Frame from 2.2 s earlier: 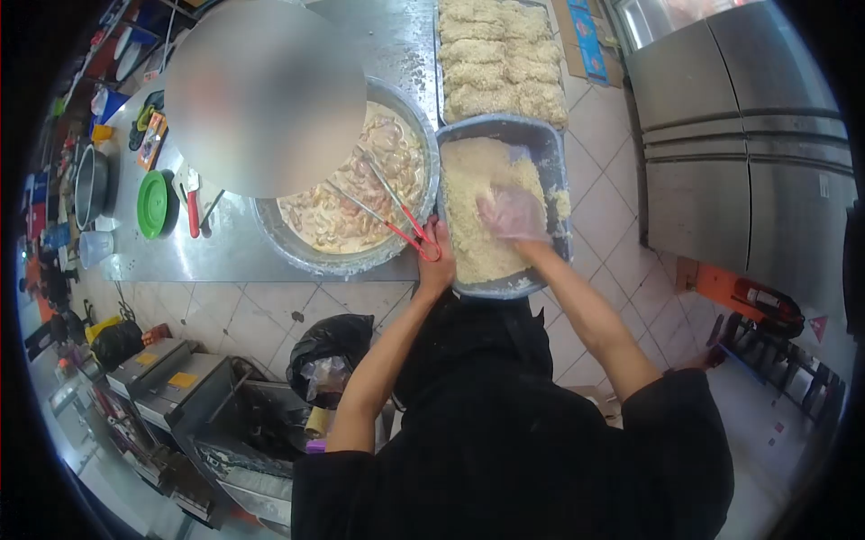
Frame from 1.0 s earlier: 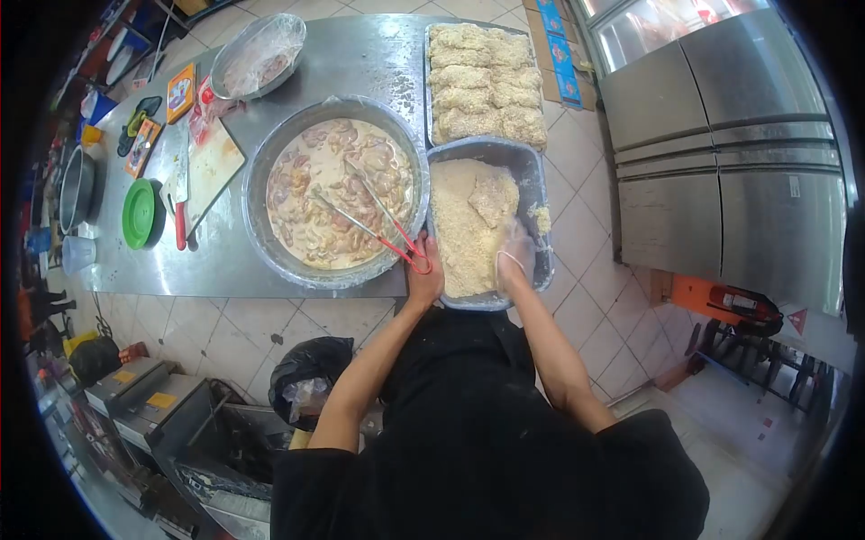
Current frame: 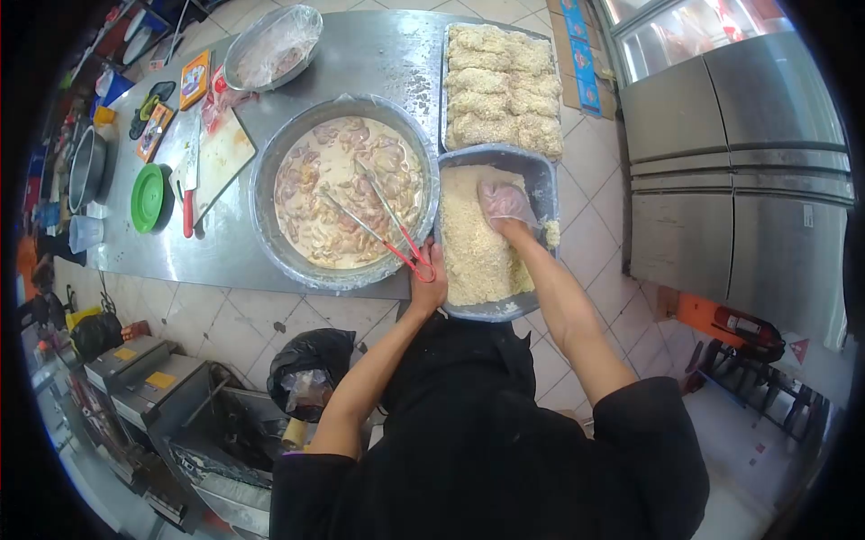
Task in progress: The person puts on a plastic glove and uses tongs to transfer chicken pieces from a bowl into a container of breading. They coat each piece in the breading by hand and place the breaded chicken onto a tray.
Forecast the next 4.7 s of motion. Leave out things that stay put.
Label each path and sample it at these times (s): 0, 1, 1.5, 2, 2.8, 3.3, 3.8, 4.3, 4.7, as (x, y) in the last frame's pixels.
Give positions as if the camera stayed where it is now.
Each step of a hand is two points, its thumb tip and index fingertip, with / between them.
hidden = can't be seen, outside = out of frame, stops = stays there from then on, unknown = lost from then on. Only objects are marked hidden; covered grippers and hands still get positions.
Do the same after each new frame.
red-handled metal tongs: (384, 225) (384, 225) (384, 225) (384, 225) (384, 225) (384, 225) (371, 202) (349, 188) (395, 160)
large chicken piece: (499, 201) (533, 152) (525, 46) (535, 50) (526, 50) (526, 42) stops
right hand: (481, 180)/(493, 194) (535, 130)/(548, 127) (529, 33)/(535, 36) (535, 26)/(537, 17) (523, 22)/(521, 23) (419, 196)/(407, 183) (379, 211)/(392, 208) (352, 199)/(373, 190) (417, 176)/(420, 154)

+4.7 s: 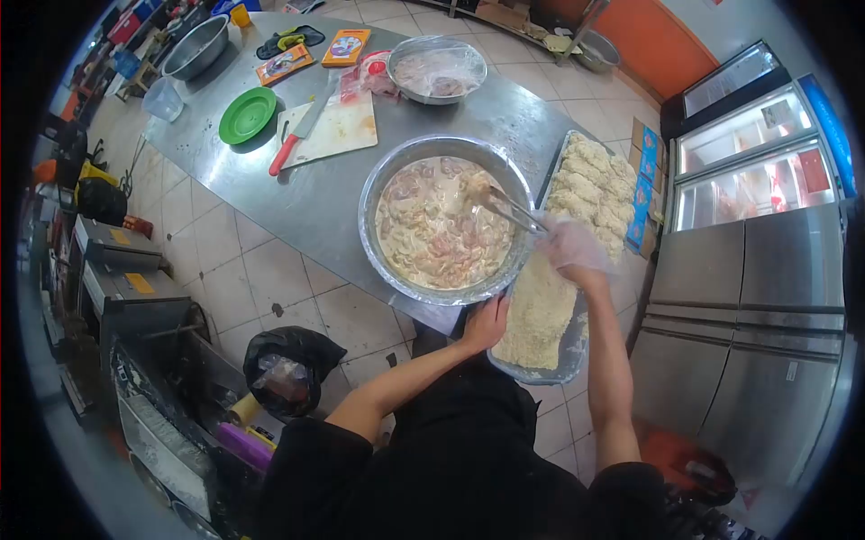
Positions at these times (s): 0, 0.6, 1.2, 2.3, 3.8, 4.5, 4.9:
red-handled metal tongs: (522, 217) (484, 240) (485, 231) (483, 255) (507, 227) (622, 317) (514, 273)
small chicken piece: hidden hidden hidden (450, 236) (469, 212) (590, 284) (567, 289)
right hand: (537, 237)/(543, 222) (509, 248)/(511, 246) (506, 244)/(510, 230) (507, 269)/(510, 271) (528, 243)/(532, 240) (631, 345)/(632, 335) (538, 311)/(553, 295)

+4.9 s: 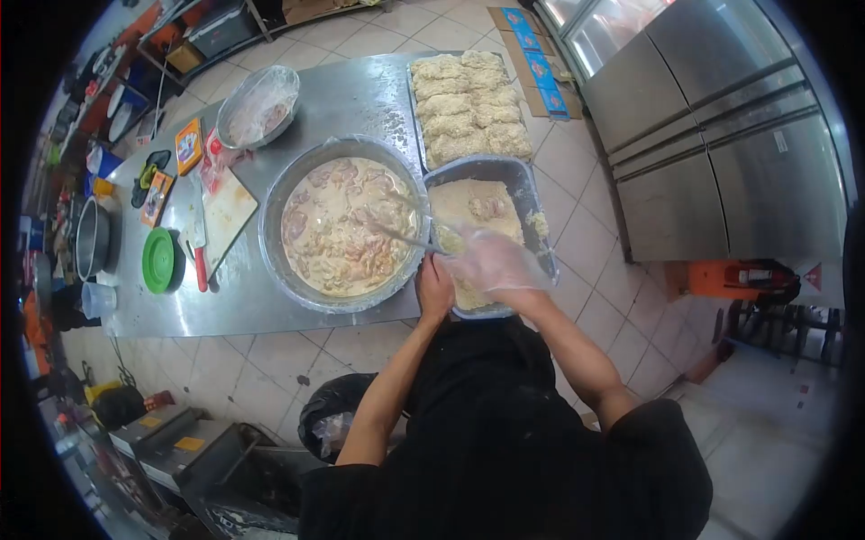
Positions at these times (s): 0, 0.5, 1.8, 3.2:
red-handled metal tongs: (420, 231) (387, 243) stops
small chicken piece: (487, 207) (487, 207) (486, 235) (476, 219)
right hand: (455, 254)/(464, 228) (496, 230)/(506, 237) (467, 225)/(483, 230) (499, 246)/(507, 250)

